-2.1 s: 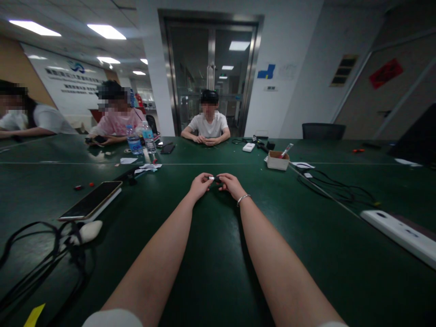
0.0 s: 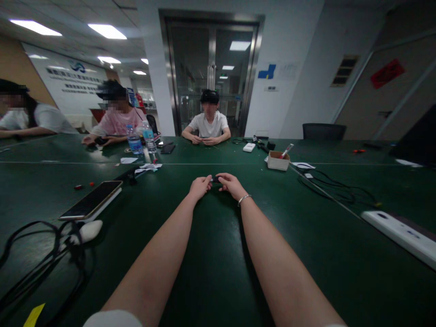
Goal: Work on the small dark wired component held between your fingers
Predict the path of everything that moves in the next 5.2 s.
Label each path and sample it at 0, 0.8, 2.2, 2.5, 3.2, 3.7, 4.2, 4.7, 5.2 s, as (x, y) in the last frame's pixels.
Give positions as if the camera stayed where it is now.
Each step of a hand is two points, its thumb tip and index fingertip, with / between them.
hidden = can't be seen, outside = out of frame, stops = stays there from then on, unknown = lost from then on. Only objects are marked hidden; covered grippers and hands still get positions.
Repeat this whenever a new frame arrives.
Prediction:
left hand: (211, 175)/(211, 185) (213, 178)/(213, 177) stops

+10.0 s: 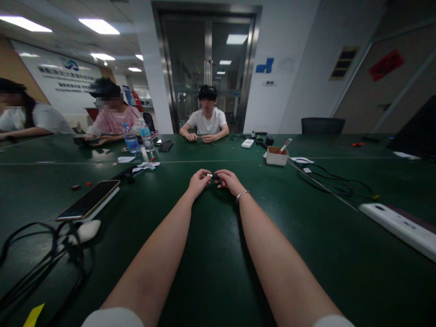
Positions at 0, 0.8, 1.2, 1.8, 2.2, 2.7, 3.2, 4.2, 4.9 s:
left hand: (212, 175)/(211, 174) (212, 174)/(210, 178) (208, 170)/(208, 179) (210, 172)/(209, 181) (209, 171)/(208, 181) (207, 170)/(207, 182) (205, 170)/(206, 183) (208, 174)/(210, 178) (208, 174)/(211, 174)

